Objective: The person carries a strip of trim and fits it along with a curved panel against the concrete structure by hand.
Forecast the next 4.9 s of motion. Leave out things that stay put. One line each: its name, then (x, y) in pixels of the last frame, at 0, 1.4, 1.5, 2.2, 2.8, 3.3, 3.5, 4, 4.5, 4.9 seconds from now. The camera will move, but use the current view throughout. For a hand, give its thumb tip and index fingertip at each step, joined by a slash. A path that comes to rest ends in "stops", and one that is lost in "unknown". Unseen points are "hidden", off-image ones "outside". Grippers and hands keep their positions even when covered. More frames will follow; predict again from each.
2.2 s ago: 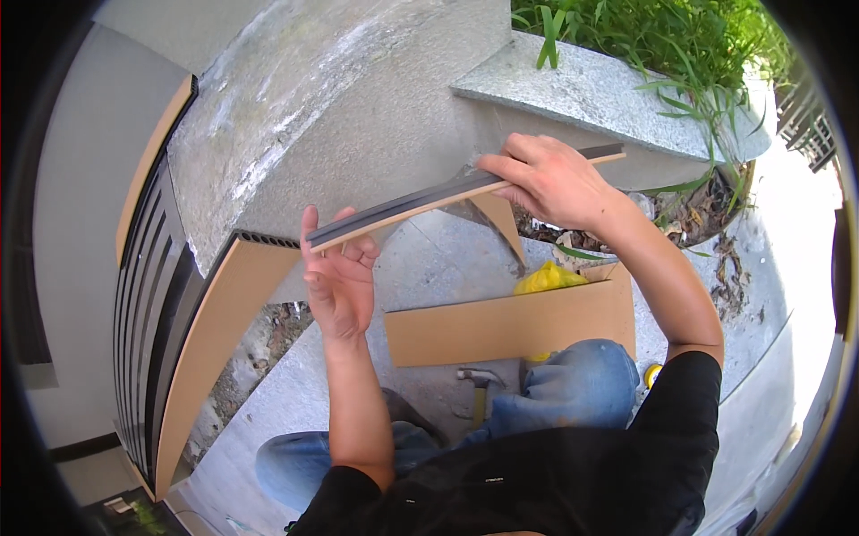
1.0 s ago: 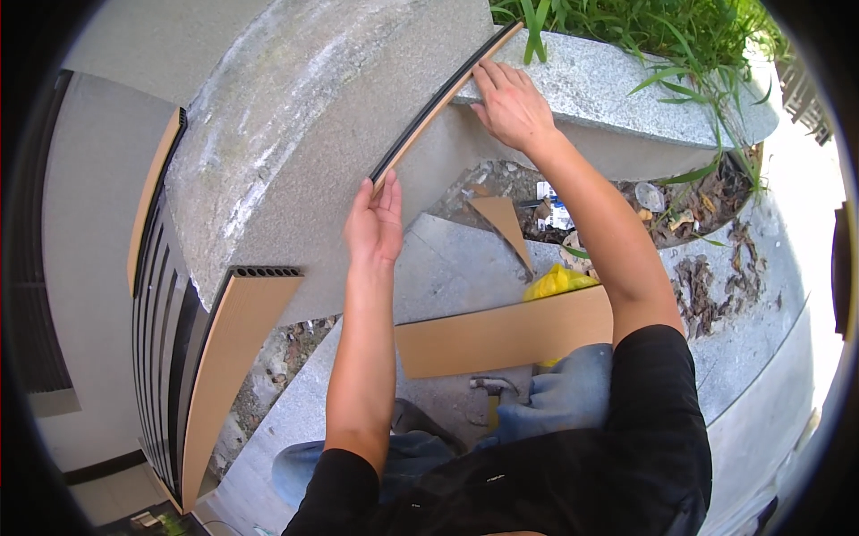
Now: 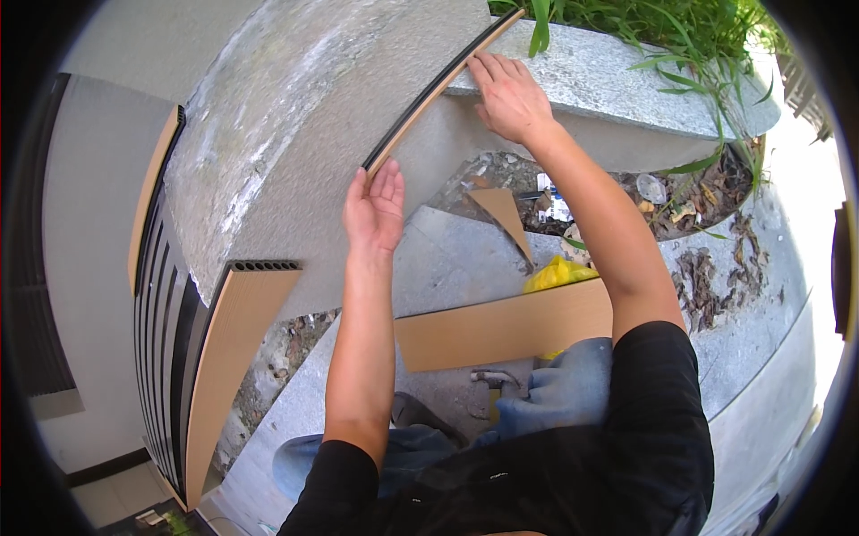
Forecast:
narrow tan and black trim strip: (435, 88) (426, 109) stops
long tan wood-grain panel: (507, 328) (496, 305) (469, 293) (317, 160) (328, 148) (334, 157) (352, 145) (352, 132) (356, 131) (349, 138)
left hand: (359, 172)/(377, 162) (366, 337)/(361, 333) (328, 348)/(323, 339) (244, 295)/(233, 299) (250, 277)/(232, 284) (261, 282)/(234, 271) (267, 274)/(239, 261) (265, 265)/(241, 256) (265, 264)/(240, 269) (257, 266)/(235, 267)
right hand: (485, 98)/(475, 57) (651, 240)/(662, 225) (655, 200)/(663, 182) outside outside (494, 6)/(497, 8) outside/(510, 2) outside stops

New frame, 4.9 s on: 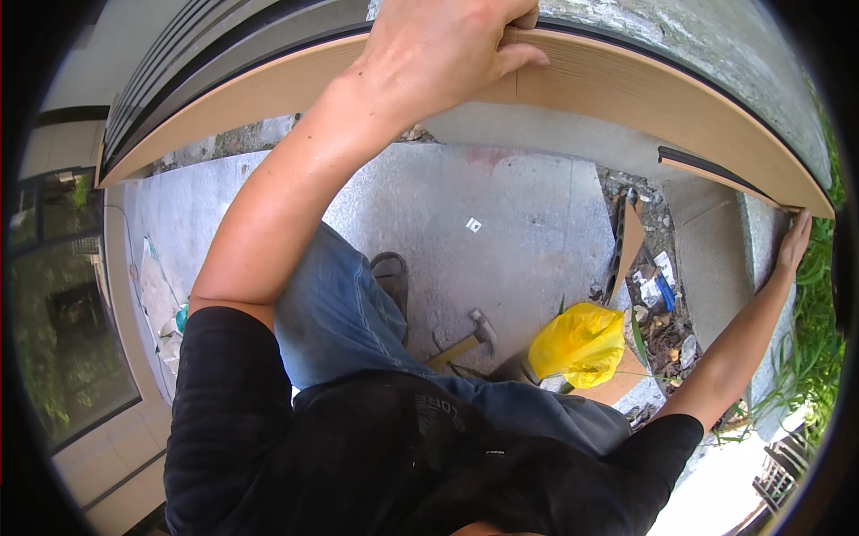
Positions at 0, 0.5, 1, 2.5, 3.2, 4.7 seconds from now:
left hand: (532, 60)/(511, 27) (532, 55)/(511, 28) (538, 50)/(508, 29) (512, 46)/(494, 28) (506, 38)/(485, 25) (535, 48)/(512, 25)

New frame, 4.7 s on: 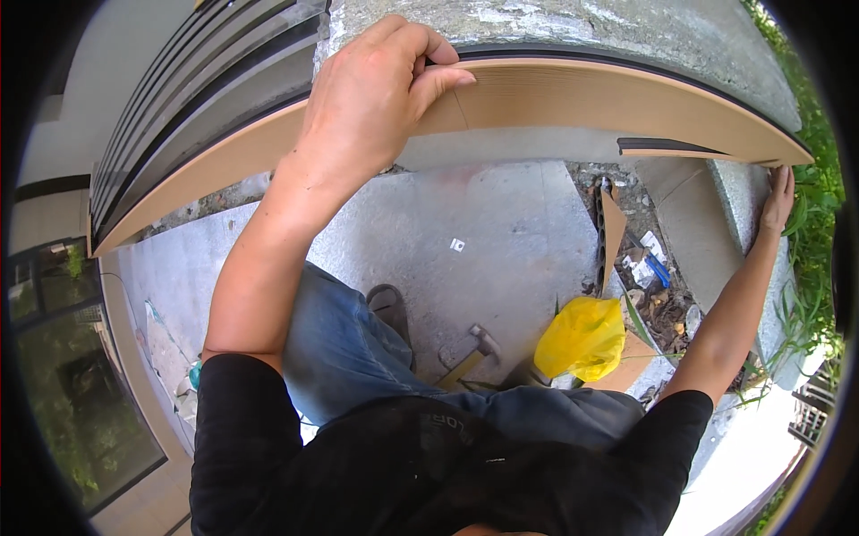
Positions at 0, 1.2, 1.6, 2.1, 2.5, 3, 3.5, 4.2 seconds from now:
left hand: (463, 78)/(438, 60) (463, 79)/(438, 66) (461, 79)/(432, 63) (449, 89)/(435, 59) (449, 85)/(438, 63) (449, 75)/(435, 64) (449, 74)/(436, 64) (426, 63)/(413, 56)
right hand: (783, 165)/(779, 158) (463, 135)/(458, 128) (459, 129)/(454, 124) (463, 130)/(457, 125) (466, 131)/(460, 126) (463, 130)/(459, 126) (471, 128)/(458, 127) (454, 123)/(442, 122)

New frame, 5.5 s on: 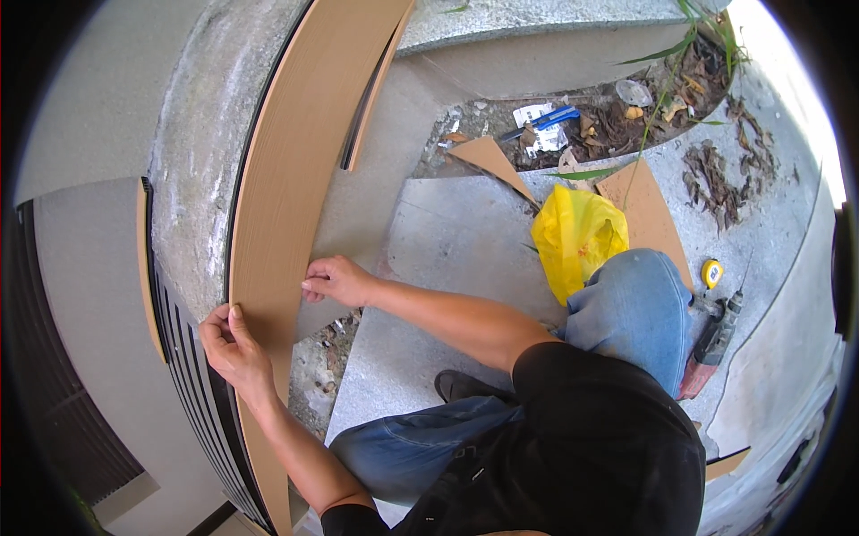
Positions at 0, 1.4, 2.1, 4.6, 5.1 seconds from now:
long tan wood-grain panel: (301, 114) (301, 123) stops

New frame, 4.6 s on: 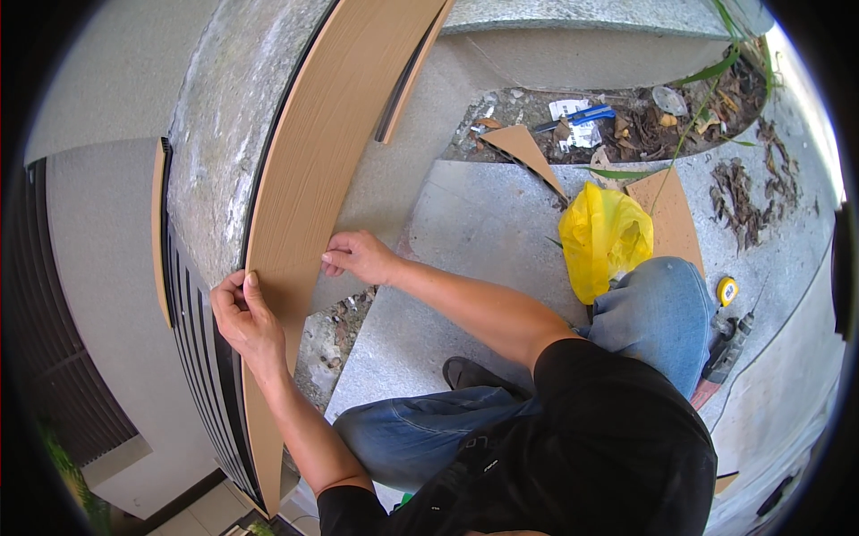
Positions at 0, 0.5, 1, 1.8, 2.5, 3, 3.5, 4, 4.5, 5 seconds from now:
long tan wood-grain panel: (333, 96) (332, 96) (338, 117) (339, 124) (339, 102) (335, 107) (337, 107) (332, 100) (332, 81) (332, 82)

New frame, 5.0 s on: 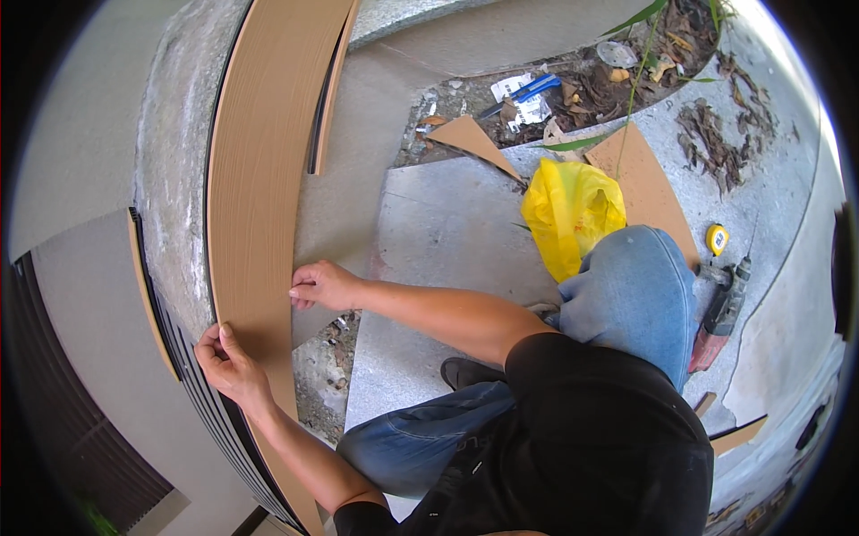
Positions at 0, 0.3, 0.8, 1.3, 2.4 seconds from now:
long tan wood-grain panel: (263, 123) (264, 128) (270, 140) (266, 147) (272, 158)

